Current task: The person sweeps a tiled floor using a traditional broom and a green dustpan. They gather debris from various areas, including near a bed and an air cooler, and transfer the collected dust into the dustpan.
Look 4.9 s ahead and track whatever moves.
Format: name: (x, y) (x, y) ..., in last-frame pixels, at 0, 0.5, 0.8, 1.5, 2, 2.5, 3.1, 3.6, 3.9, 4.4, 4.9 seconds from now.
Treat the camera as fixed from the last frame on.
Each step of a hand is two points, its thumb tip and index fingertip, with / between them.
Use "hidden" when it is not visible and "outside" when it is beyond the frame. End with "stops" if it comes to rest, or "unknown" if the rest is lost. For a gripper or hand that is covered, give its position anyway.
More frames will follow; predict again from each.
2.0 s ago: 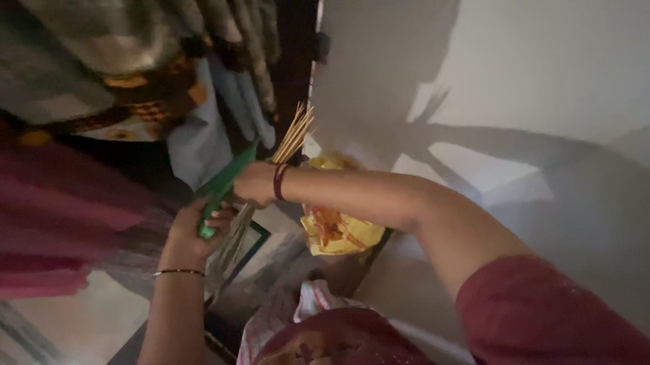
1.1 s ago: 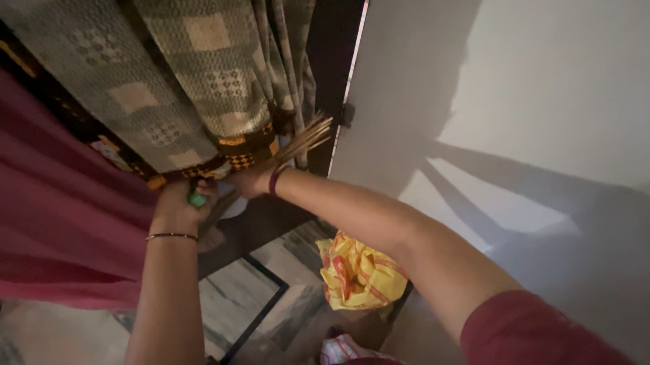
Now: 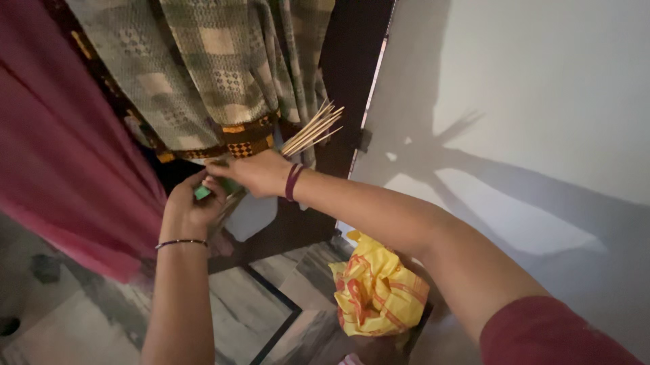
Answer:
green plastic dustpan: (215, 186) (212, 178) (212, 178) (217, 226) (231, 255) (239, 266) (263, 266) (270, 259) (267, 261) (260, 256) (245, 267)
traditional grass broom: (239, 198) (234, 185) (232, 184) (259, 230) (282, 258) (281, 282) (307, 302) (314, 303) (305, 286) (303, 286) (280, 320)
dark brown wooden door: (337, 91) (339, 93) (340, 96) (300, 201) stops
left hand: (201, 171)/(210, 169) (187, 170)/(199, 176) (186, 173)/(201, 176) (212, 229)/(218, 227) (236, 265)/(239, 262) (244, 276)/(245, 277) (266, 280)/(265, 281) (271, 270)/(274, 272) (269, 272)/(271, 276) (263, 269)/(266, 271) (250, 281)/(251, 282)
right hand: (256, 180)/(208, 165) (246, 167)/(195, 140) (246, 171)/(212, 130) (281, 225)/(282, 224) (296, 264)/(297, 266) (280, 308)/(276, 304) (298, 329)/(295, 319) (301, 330)/(300, 322) (303, 300)/(303, 307) (304, 297)/(304, 304) (280, 342)/(281, 339)

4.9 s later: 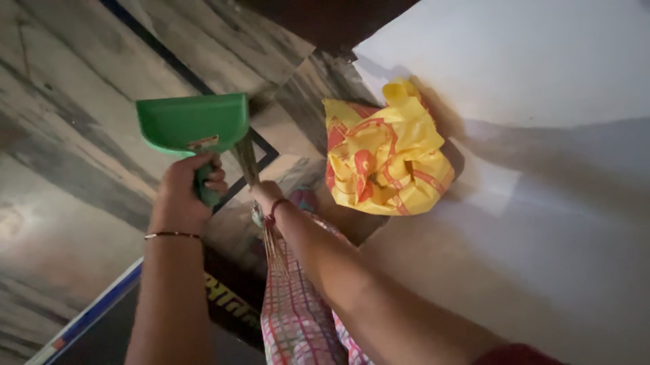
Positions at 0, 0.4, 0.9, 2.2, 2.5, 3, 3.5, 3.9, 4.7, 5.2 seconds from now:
green plastic dustpan: (194, 126) (164, 139) (129, 160) (169, 213) (143, 226) (103, 221) (63, 213) (47, 221) (4, 229) (31, 214)
traditional grass broom: (250, 170) (259, 162) (280, 139) (293, 195) (261, 183) (236, 122) (276, 152) (248, 125) (264, 133) (237, 99)
left hand: (206, 153)/(210, 156) (181, 164)/(186, 171) (155, 182)/(155, 180) (190, 231)/(202, 229) (165, 240)/(175, 240) (132, 239)/(144, 237) (94, 233)/(112, 231) (85, 236)/(103, 235) (57, 242)/(74, 235) (76, 232)/(94, 228)
right hand: (250, 197)/(252, 193) (254, 189)/(259, 189) (284, 162)/(285, 163) (299, 173)/(295, 170) (276, 166)/(278, 166) (263, 121)/(274, 121) (301, 135)/(303, 131) (275, 115)/(279, 114) (293, 122)/(300, 119) (269, 95)/(271, 92)

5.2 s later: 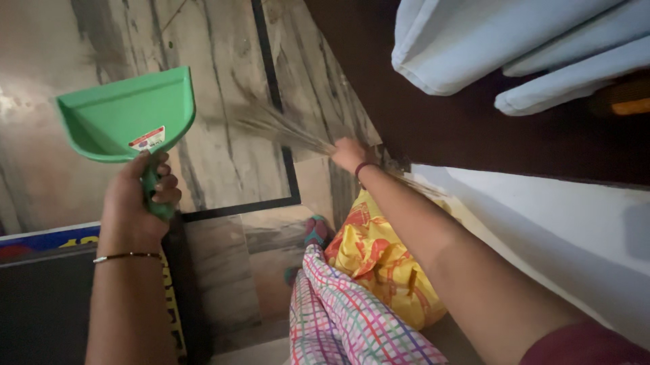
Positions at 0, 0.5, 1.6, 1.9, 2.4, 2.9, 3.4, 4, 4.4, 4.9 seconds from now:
green plastic dustpan: (130, 118) (149, 121) (160, 125) (160, 128) (173, 145) (212, 153) (185, 178) (168, 187) (168, 185) (147, 175)
traditional grass broom: (310, 141) (325, 162) (347, 151) (335, 156) (325, 172) (301, 251) (281, 242) (258, 244) (259, 227) (250, 254)
left hand: (145, 154)/(160, 160) (162, 159)/(174, 165) (170, 160)/(184, 168) (168, 164)/(184, 171) (181, 177)/(194, 182) (214, 182)/(228, 188) (190, 204)/(201, 208) (172, 212)/(185, 216) (170, 211)/(179, 216) (148, 205)/(156, 208)
right hand: (337, 154)/(338, 153) (348, 163)/(353, 167) (380, 145)/(382, 147) (369, 154)/(370, 153) (357, 168)/(357, 167) (303, 237)/(304, 235) (298, 225)/(298, 222) (287, 253)/(286, 247) (283, 225)/(284, 225) (267, 240)/(271, 236)

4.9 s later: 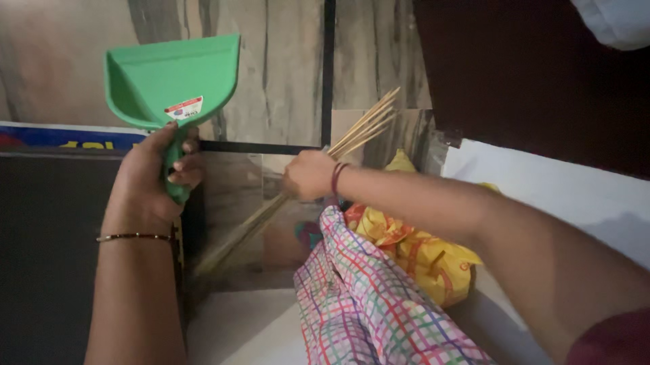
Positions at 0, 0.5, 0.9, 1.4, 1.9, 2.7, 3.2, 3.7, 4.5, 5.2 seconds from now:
green plastic dustpan: (174, 84) (166, 75) (215, 93) (218, 97) (262, 81) (234, 73) (242, 84) (239, 61) (256, 49) outside
traditional grass broom: (274, 204) (299, 149) (308, 188) (291, 196) (297, 195) (263, 188) (276, 174) (317, 120) (299, 149) (346, 141)
left hand: (171, 124)/(180, 130) (165, 116)/(175, 122) (216, 126)/(229, 136) (239, 137)/(241, 141) (284, 121)/(281, 122) (252, 109)/(253, 108) (257, 120)/(261, 121) (261, 104)/(263, 107) (278, 100)/(279, 102) (246, 68)/(245, 71)
right hand: (296, 192)/(300, 189) (329, 156)/(330, 156) (327, 173)/(331, 172) (312, 188)/(316, 187) (302, 196)/(305, 195) (274, 180)/(276, 180) (293, 178)/(291, 171) (345, 116)/(344, 117) (320, 142)/(320, 142) (387, 147)/(385, 145)

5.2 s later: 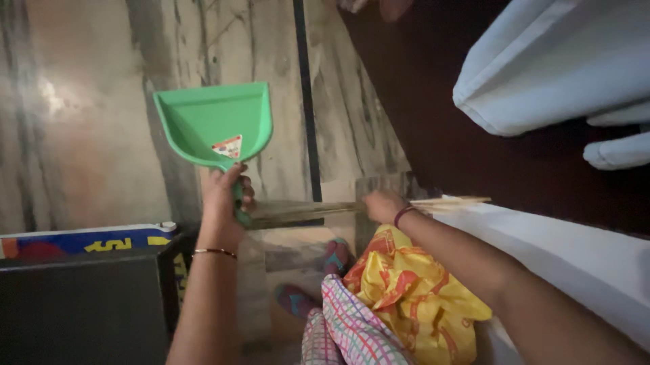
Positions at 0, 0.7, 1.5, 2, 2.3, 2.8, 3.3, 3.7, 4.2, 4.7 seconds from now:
green plastic dustpan: (216, 125) (213, 107) (187, 99) (172, 102) (160, 116) (106, 96) (47, 94) (11, 100) (22, 95) outside
traditional grass broom: (335, 209) (359, 195) (366, 174) (290, 191) (287, 159) (229, 184) (217, 191) (218, 144) (155, 186) (163, 151)
left hand: (240, 167)/(239, 168) (230, 150)/(236, 153) (205, 142)/(215, 145) (192, 144)/(205, 147) (179, 153)/(189, 156) (125, 143)/(127, 145) (72, 139)/(81, 142) (38, 143)/(53, 148) (57, 130)/(64, 134) (15, 105)/(28, 109)
right hand: (372, 210)/(370, 208) (399, 195)/(400, 194) (398, 169)/(399, 172) (320, 192)/(321, 192) (313, 168)/(312, 172) (260, 177)/(263, 177) (249, 191)/(249, 188) (246, 153)/(250, 154) (170, 182)/(177, 184) (181, 166)/(175, 158)

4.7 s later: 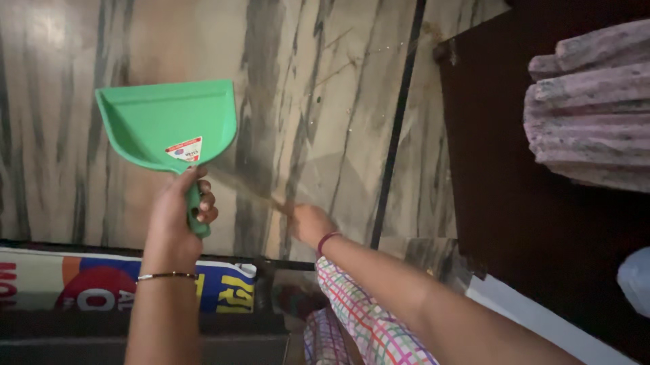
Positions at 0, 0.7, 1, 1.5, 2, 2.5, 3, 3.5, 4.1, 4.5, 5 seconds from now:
green plastic dustpan: (170, 126) (188, 127) (213, 120) (259, 140) (278, 153) (313, 141) (325, 144) (364, 132) (389, 135) (399, 138) (448, 133)
traditional grass broom: (272, 202) (250, 167) (275, 155) (298, 189) (333, 182) (365, 189) (358, 215) (397, 207) (420, 209) (434, 196) (429, 187)
left hand: (192, 170)/(199, 172) (206, 165)/(213, 170) (226, 161)/(233, 167) (271, 180)/(275, 186) (287, 193)/(287, 194) (317, 186)/(316, 189) (323, 183)/(321, 188) (361, 174)/(358, 178) (384, 178)/(379, 179) (394, 180)/(386, 181) (442, 178)/(437, 178)
right hand: (290, 222)/(281, 210) (264, 180)/(266, 176) (290, 174)/(289, 175) (308, 214)/(306, 215) (340, 196)/(336, 197) (369, 205)/(368, 219) (366, 235)/(367, 237) (413, 228)/(407, 226) (450, 229)/(441, 219) (459, 211)/(455, 212) (441, 210)/(440, 203)

